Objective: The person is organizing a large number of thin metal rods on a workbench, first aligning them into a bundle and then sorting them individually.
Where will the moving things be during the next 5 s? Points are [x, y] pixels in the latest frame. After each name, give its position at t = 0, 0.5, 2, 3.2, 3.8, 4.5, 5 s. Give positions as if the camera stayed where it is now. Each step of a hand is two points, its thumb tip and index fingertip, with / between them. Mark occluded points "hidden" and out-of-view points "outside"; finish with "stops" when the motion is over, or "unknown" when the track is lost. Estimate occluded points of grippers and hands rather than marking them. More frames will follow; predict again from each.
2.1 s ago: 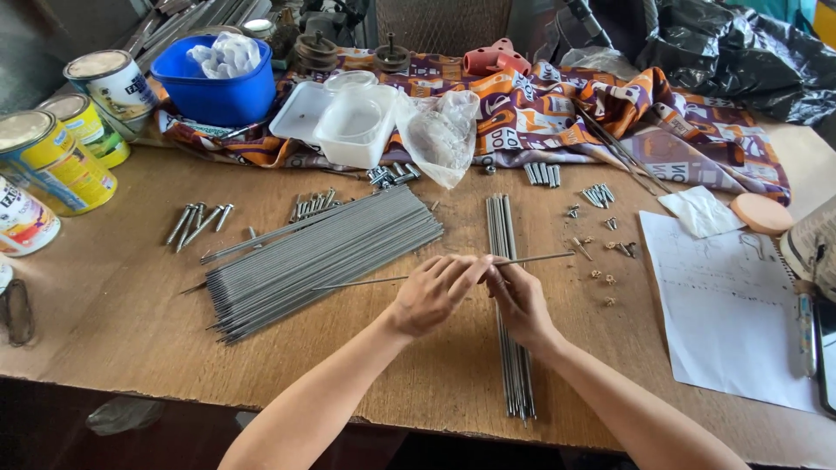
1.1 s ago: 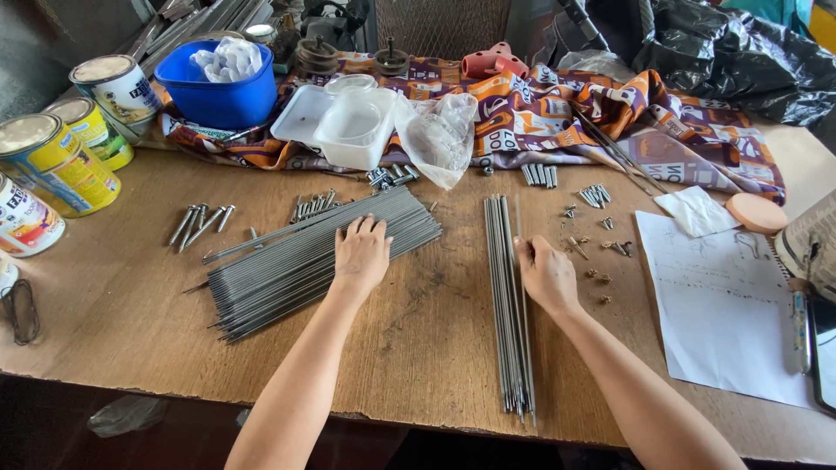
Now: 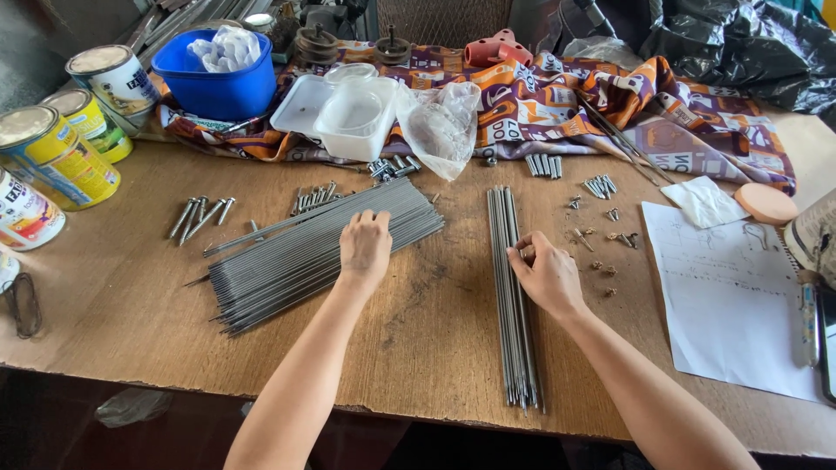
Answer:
thin gray metal rod: hidden [380, 251] [523, 293] hidden hidden hidden hidden
thin gray metal rod: hidden hidden hidden [373, 243] [477, 279] [521, 287] hidden
left hand: [380, 236]/[385, 227] [428, 232]/[451, 213] [387, 243]/[386, 236] [414, 226]/[432, 198] [502, 287]/[513, 277] [387, 226]/[375, 213] [385, 241]/[385, 235]
right hand: [508, 255]/[515, 254] [486, 269]/[484, 266] [514, 255]/[515, 245] [505, 263]/[510, 254] [464, 290]/[459, 295] [508, 258]/[517, 265] [505, 261]/[519, 271]

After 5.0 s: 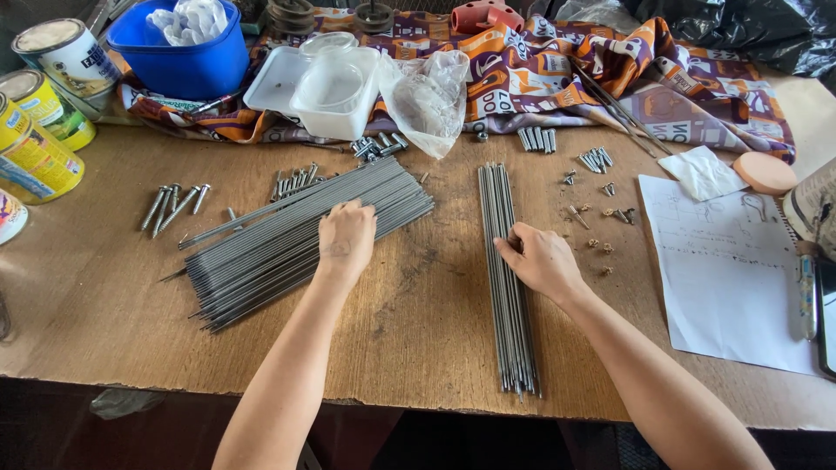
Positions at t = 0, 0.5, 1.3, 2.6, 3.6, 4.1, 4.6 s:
thin gray metal rod: hidden hidden [449, 245] [516, 273] hidden hidden hidden
thin gray metal rod: hidden hidden hidden hidden [358, 241] [367, 242] [387, 244]
left hand: [372, 226]/[372, 220] [374, 226]/[382, 216] [467, 245]/[478, 235] [372, 236]/[376, 230] [419, 220]/[428, 203] [432, 222]/[441, 208] [454, 234]/[464, 219]
right hand: [498, 244]/[513, 254] [499, 241]/[510, 251] [502, 238]/[483, 241] [505, 237]/[507, 229] [496, 240]/[497, 236] [498, 245]/[496, 239] [493, 245]/[486, 241]

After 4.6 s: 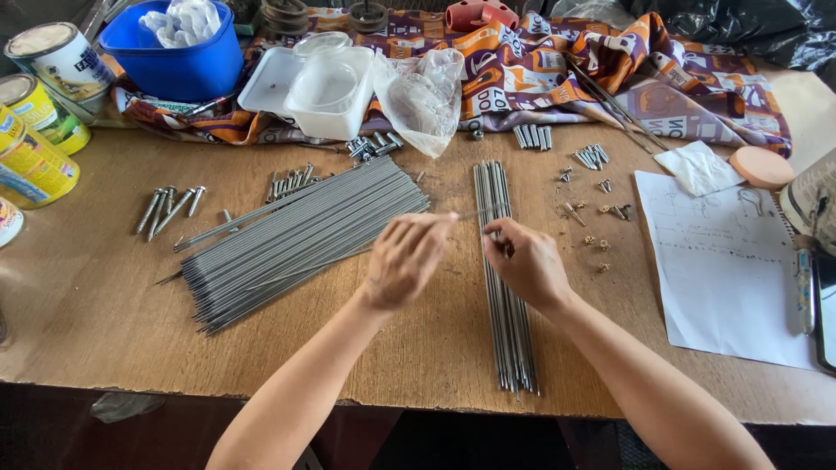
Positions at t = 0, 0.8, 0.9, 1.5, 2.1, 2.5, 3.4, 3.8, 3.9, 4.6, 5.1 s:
thin gray metal rod: [381, 245] [531, 249] [531, 282] [515, 273] hidden hidden hidden hidden hidden hidden hidden
thin gray metal rod: hidden [443, 276] [443, 276] [469, 288] [483, 280] hidden hidden hidden hidden hidden hidden
thin gray metal rod: hidden hidden hidden hidden hidden hidden hidden hidden [352, 238] [451, 250] [535, 280]
left hand: [448, 234]/[459, 219] [423, 217]/[429, 197] [417, 224]/[419, 212] [469, 268]/[473, 245] [470, 269]/[474, 233] [417, 233]/[420, 220] [369, 234]/[372, 227] [376, 226]/[381, 217] [393, 214]/[398, 206] [485, 278]/[488, 238] [404, 246]/[377, 229]
right hand: [489, 244]/[482, 240] [553, 193]/[539, 209] [536, 200]/[533, 216] [495, 237]/[504, 218] [519, 244]/[512, 219] [515, 240]/[514, 219] [497, 239]/[503, 221] [489, 238]/[492, 223] [480, 243]/[481, 229] [489, 243]/[473, 250] [519, 218]/[527, 233]

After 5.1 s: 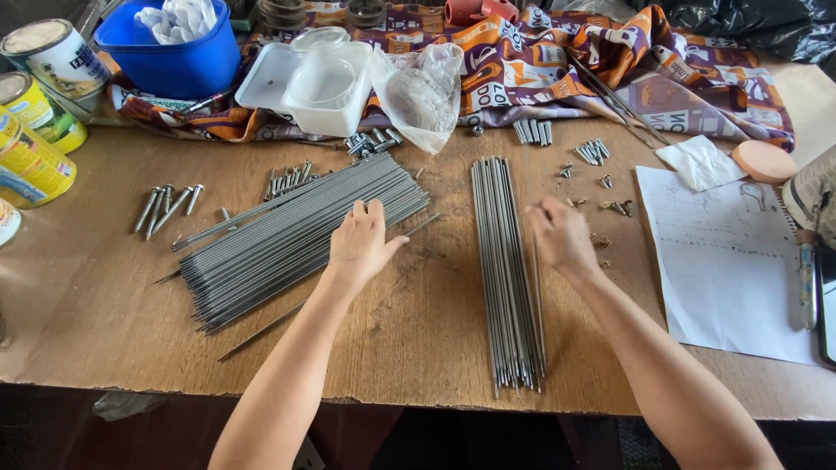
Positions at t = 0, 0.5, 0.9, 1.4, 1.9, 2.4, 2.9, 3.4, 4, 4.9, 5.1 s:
thin gray metal rod: [332, 286] [335, 288] [346, 271] [451, 268] [528, 276] [503, 265] [502, 265] [523, 269] [517, 269] hidden hidden
thin gray metal rod: hidden hidden hidden hidden hidden hidden hidden hidden hidden [468, 252] [544, 239]
left hand: [405, 243]/[377, 226] [400, 249]/[386, 254] [429, 238]/[421, 240] [480, 257]/[475, 254] [376, 210]/[366, 193] [375, 221]/[363, 205] [365, 227]/[362, 214] [358, 210]/[351, 207] [351, 208]/[340, 209] [477, 257]/[483, 233] [422, 209]/[422, 192]
right hand: [521, 214]/[528, 230] [507, 232]/[516, 234] [484, 245]/[482, 246] [440, 289]/[427, 283] [522, 218]/[527, 230] [499, 236]/[510, 243] [497, 247]/[510, 244] [507, 243]/[507, 230] [504, 239]/[507, 225] [488, 242]/[469, 238] [552, 204]/[535, 214]

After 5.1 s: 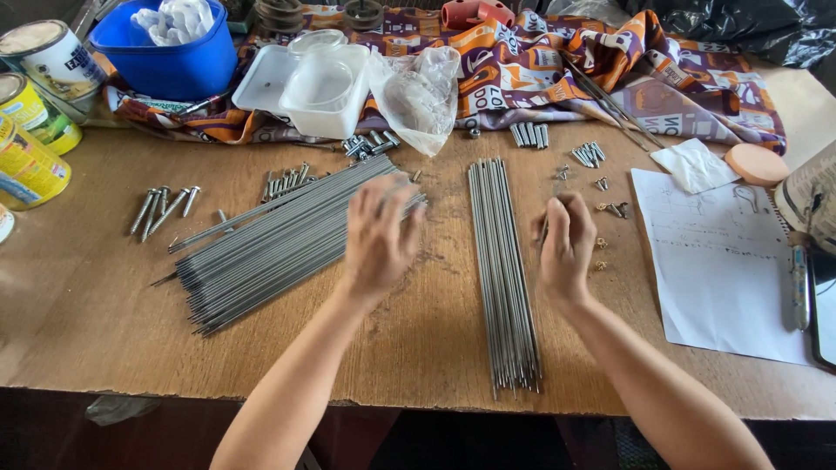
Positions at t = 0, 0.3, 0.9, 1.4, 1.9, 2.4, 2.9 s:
thin gray metal rod: [542, 240] [523, 257] [535, 274] hidden hidden hidden hidden
left hand: [421, 210]/[421, 193] [393, 224]/[367, 195] stops
right hand: [550, 205]/[533, 215] [508, 222]/[515, 227] [464, 247]/[483, 210] [481, 255]/[473, 226] stops

